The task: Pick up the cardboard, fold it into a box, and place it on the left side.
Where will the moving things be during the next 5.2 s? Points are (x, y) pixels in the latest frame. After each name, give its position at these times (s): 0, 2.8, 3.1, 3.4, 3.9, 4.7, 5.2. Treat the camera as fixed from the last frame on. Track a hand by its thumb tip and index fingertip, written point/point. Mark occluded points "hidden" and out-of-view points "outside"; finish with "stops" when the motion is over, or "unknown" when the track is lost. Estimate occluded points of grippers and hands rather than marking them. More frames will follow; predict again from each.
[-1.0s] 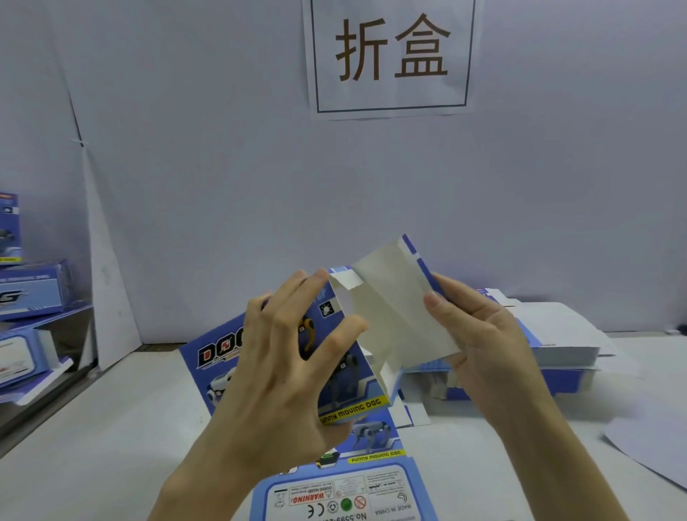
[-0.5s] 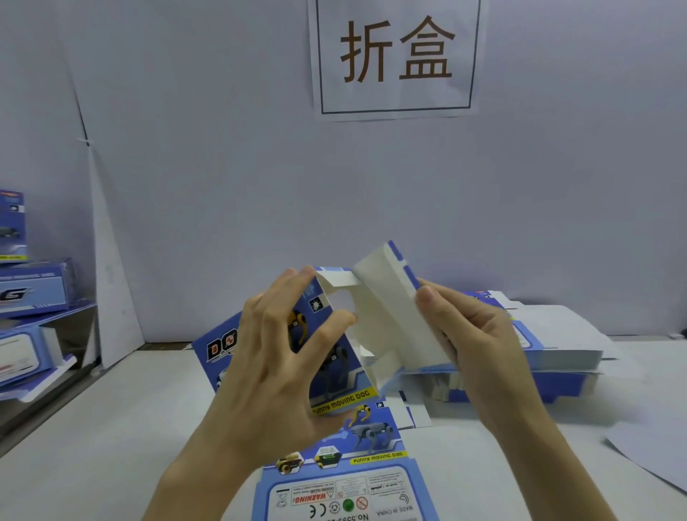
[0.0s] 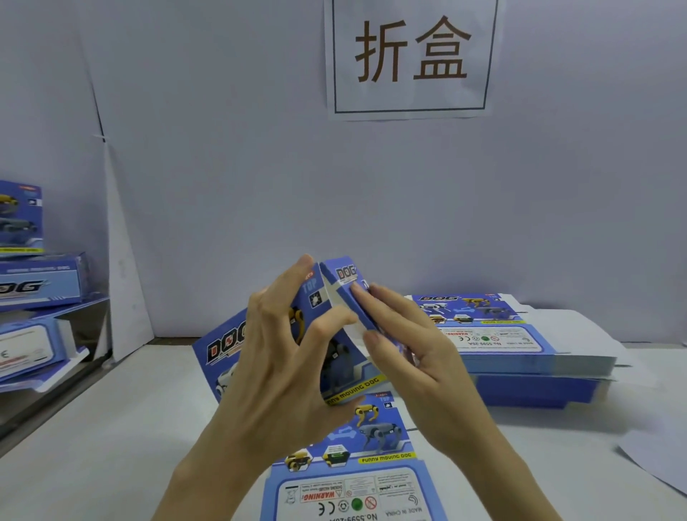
blue robot dog cardboard box: (306, 338) hidden (347, 281) (355, 309) (357, 370) (366, 397) (363, 394)

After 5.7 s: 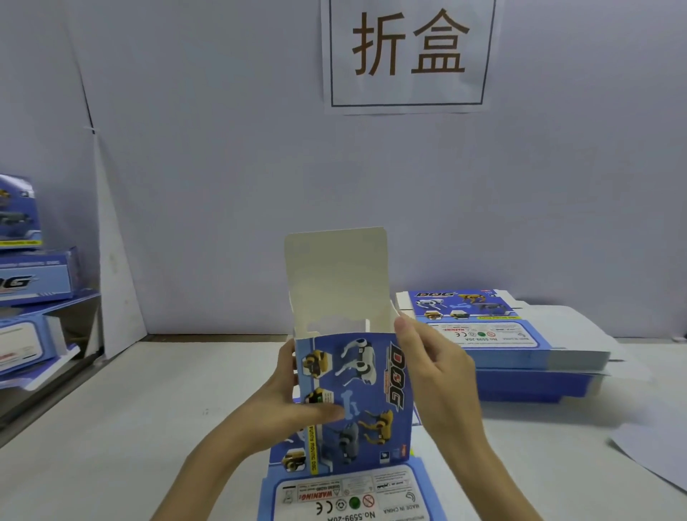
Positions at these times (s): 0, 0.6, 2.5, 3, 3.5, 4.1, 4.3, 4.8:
blue robot dog cardboard box: (352, 387) (358, 387) hidden hidden hidden (345, 385) (346, 383) (332, 287)
left hand: (343, 408)/(325, 336) (297, 328)/(291, 303) unknown
right hand: (401, 323)/(381, 323) (400, 351)/(397, 303) unknown

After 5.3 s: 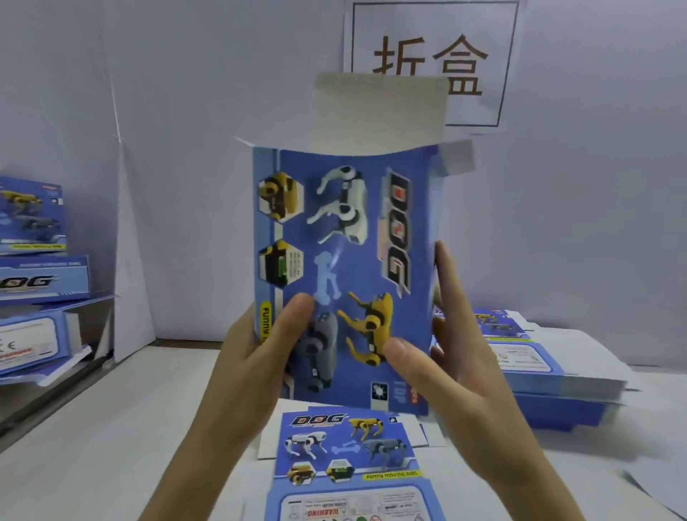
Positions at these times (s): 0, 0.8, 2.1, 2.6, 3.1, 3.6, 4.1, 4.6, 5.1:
blue robot dog cardboard box: (346, 274) (382, 285) (59, 298) stops
blue robot dog cardboard box: (349, 478) (349, 478) (349, 478) (345, 483) (355, 481) (364, 348) (391, 295) (384, 296) (348, 316)
left hand: (309, 286)/(320, 336) (340, 319)/(342, 337) (237, 291)/(229, 279) (336, 437)/(324, 405) (340, 435)/(322, 392) (268, 303)/(271, 306) (378, 379)/(358, 369) (326, 335)/(340, 309) (308, 324)/(340, 310)
right hand: (386, 349)/(432, 241) (400, 341)/(444, 249) (329, 393)/(335, 352) (354, 458)/(363, 426) (364, 461)/(371, 437) (450, 318)/(479, 268) (423, 319)/(471, 282) (420, 338)/(440, 283) (403, 360)/(376, 311)

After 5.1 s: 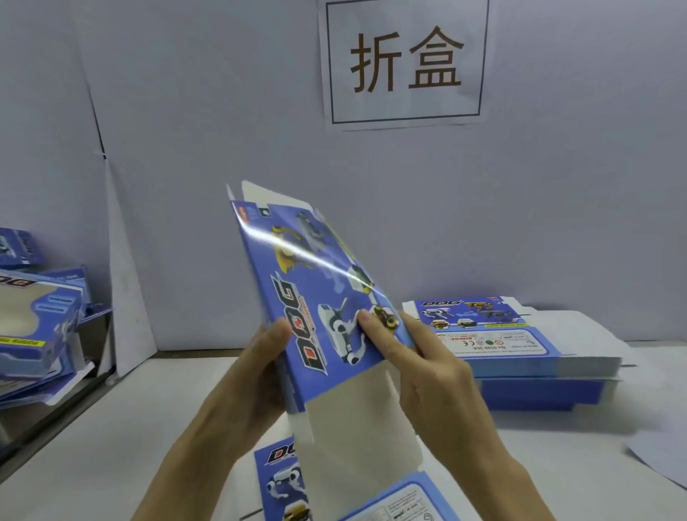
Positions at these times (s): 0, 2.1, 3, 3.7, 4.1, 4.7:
blue robot dog cardboard box: (327, 317) (391, 323) (383, 338) (364, 347) (346, 325) (365, 327)
left hand: (295, 327)/(331, 310) (357, 409)/(327, 312) (356, 387)/(338, 304) (332, 317)/(317, 290) (384, 402)/(303, 263) (379, 383)/(301, 253)
right hand: (397, 354)/(366, 309) (484, 292)/(429, 291) (435, 321)/(432, 346) (410, 335)/(401, 304) (403, 334)/(396, 364) (405, 343)/(376, 341)

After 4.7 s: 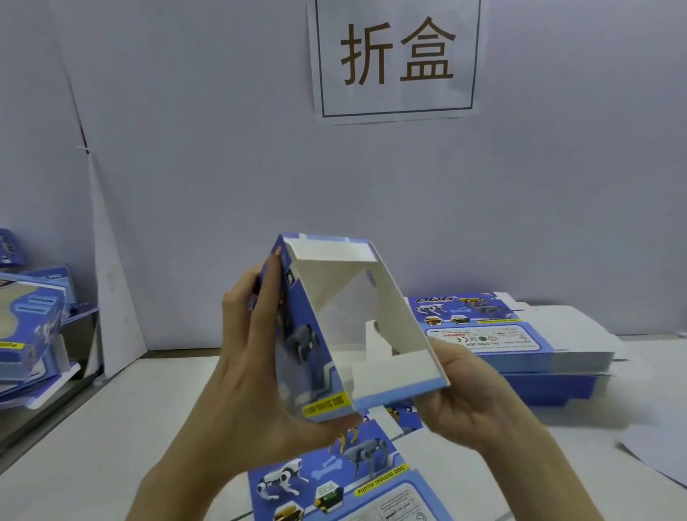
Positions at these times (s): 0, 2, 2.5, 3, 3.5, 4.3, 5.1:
blue robot dog cardboard box: (349, 328) (316, 352) (310, 345) (305, 339) (320, 337) (363, 313) (336, 315)
left hand: (367, 384)/(287, 250) (365, 430)/(350, 314) unknown
right hand: (394, 342)/(366, 339) (380, 311)/(362, 274) unknown

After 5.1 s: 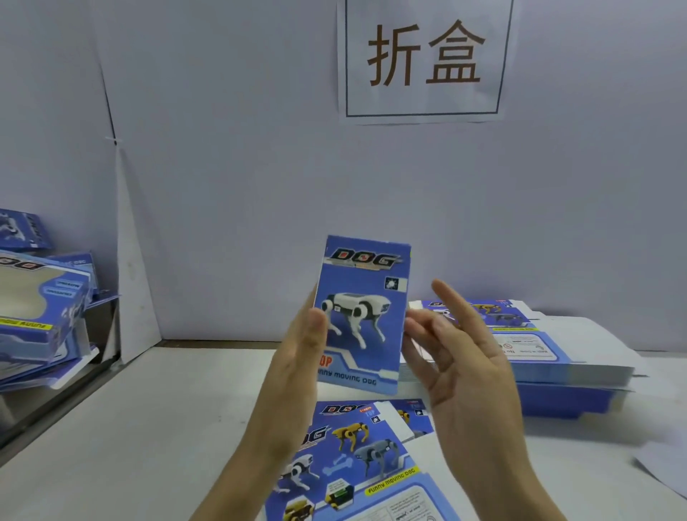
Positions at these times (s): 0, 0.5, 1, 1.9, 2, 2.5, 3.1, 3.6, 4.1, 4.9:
blue robot dog cardboard box: (362, 314) (388, 343) (340, 351) (359, 405) (365, 409) (358, 410) (360, 408) (361, 412) (362, 418) (362, 410)
left hand: (322, 311)/(343, 288) (403, 396)/(400, 315) (344, 372)/(321, 326) (360, 426)/(332, 347) (364, 428)/(336, 350) (312, 349)/(301, 285) (299, 379)/(311, 355) (351, 435)/(317, 380) (355, 434)/(325, 379) (356, 423)/(327, 372)
right hand: (428, 322)/(419, 288) (427, 318)/(440, 303) (444, 343)/(438, 290) (407, 344)/(406, 313) (453, 346)/(444, 304) (399, 370)/(410, 330) (400, 369)/(416, 328) (415, 269)/(419, 254) (384, 326)/(384, 336) (365, 260)/(351, 271)

